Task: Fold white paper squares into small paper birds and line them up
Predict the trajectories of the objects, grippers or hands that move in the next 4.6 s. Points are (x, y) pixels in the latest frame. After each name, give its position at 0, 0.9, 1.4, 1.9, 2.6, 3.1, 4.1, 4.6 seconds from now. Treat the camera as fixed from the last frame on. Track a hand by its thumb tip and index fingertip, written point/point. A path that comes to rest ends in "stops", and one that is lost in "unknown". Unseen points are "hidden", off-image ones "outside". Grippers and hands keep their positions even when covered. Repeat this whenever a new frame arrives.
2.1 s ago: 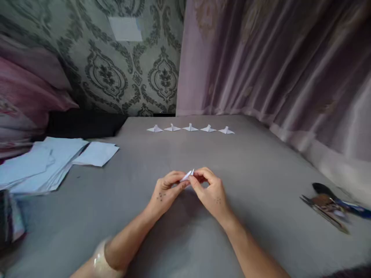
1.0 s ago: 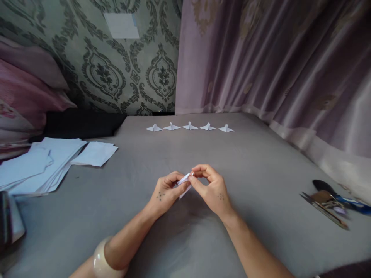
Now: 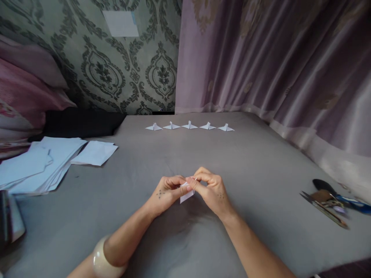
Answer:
white folded paper bird: (187, 191) (183, 178) (183, 182) (186, 174) (184, 176) stops
left hand: (194, 186)/(193, 192) (185, 174)/(185, 176) (185, 175)/(183, 180) (185, 175)/(186, 177) (181, 172)/(182, 180) (181, 179)/(183, 172) (177, 180)/(185, 177) (179, 175)/(182, 177)
right hand: (189, 179)/(188, 187) (187, 178)/(185, 181) (186, 180)/(184, 182) (191, 173)/(189, 176) (190, 173)/(190, 172) (192, 176)/(186, 171) (190, 182)/(184, 177) (190, 176)/(186, 179)

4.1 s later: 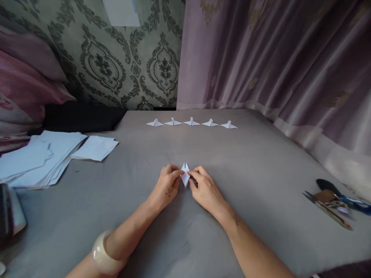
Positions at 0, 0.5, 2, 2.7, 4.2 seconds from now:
right hand: (192, 180)/(185, 174) (191, 173)/(187, 176) (191, 173)/(188, 175) (190, 172)/(189, 176) (197, 178)/(189, 174)

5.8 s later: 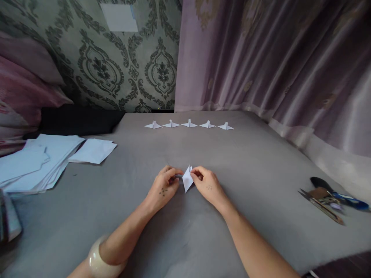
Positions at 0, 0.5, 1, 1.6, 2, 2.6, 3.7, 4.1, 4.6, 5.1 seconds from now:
left hand: (177, 179)/(184, 175) (182, 179)/(186, 176) (183, 176)/(186, 178) (183, 174)/(184, 177) (183, 172)/(184, 177) (183, 173)/(183, 176) (179, 185)/(188, 183) (174, 180)/(183, 183) (176, 180)/(180, 176) (182, 180)/(185, 177)
right hand: (193, 174)/(190, 174) (193, 175)/(187, 173) (194, 176)/(190, 177) (193, 173)/(192, 177) (193, 172)/(193, 177) (192, 173)/(192, 175) (192, 174)/(194, 174) (196, 177)/(190, 171) (192, 181)/(189, 183) (192, 182)/(190, 176)

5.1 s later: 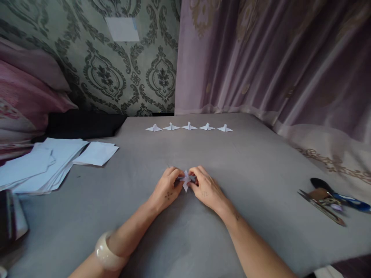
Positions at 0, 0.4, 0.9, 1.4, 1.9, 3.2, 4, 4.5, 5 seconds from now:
left hand: (181, 181)/(184, 178) (184, 179)/(186, 179) (182, 175)/(184, 176) (170, 179)/(178, 170) (185, 176)/(186, 173) (191, 174)/(192, 178) (192, 175)/(193, 180) stops
right hand: (191, 183)/(189, 177) (189, 182)/(185, 178) (189, 176)/(185, 177) (198, 179)/(190, 171) (195, 177)/(189, 173) (192, 170)/(192, 176) (193, 172)/(192, 176) stops

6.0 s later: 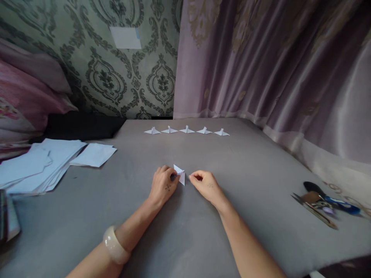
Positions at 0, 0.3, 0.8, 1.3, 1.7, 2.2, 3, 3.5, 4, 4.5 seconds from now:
left hand: (178, 175)/(177, 176) (182, 174)/(180, 180) (171, 174)/(177, 173) (177, 178)/(180, 170) (180, 175)/(184, 175) (184, 176)/(185, 176) (183, 175)/(186, 175) (184, 175)/(185, 175) (182, 175)/(185, 176) (178, 172)/(182, 174)
right hand: (191, 177)/(189, 180) (189, 179)/(184, 176) (181, 177)/(183, 177) (189, 176)/(183, 176) (189, 178)/(186, 177) (189, 177)/(184, 177) (185, 173)/(183, 175) (185, 174)/(187, 177) (186, 174)/(190, 177) (192, 172)/(193, 173)

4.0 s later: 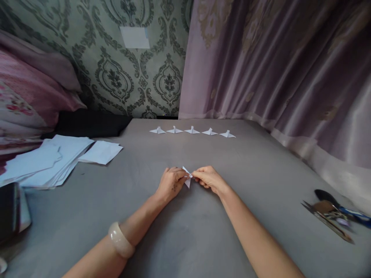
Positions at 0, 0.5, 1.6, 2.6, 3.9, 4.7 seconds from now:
white folded paper bird: (187, 177) (186, 174) (183, 173) (215, 154) (221, 138) (226, 141)
left hand: (187, 176)/(191, 178) (183, 173)/(187, 175) (169, 169)/(173, 166) (174, 169)/(177, 167) stops
right hand: (192, 175)/(195, 179) (197, 174)/(199, 175) (190, 175)/(187, 176) (217, 156)/(216, 157) (223, 141)/(222, 142) (210, 170)/(209, 172)

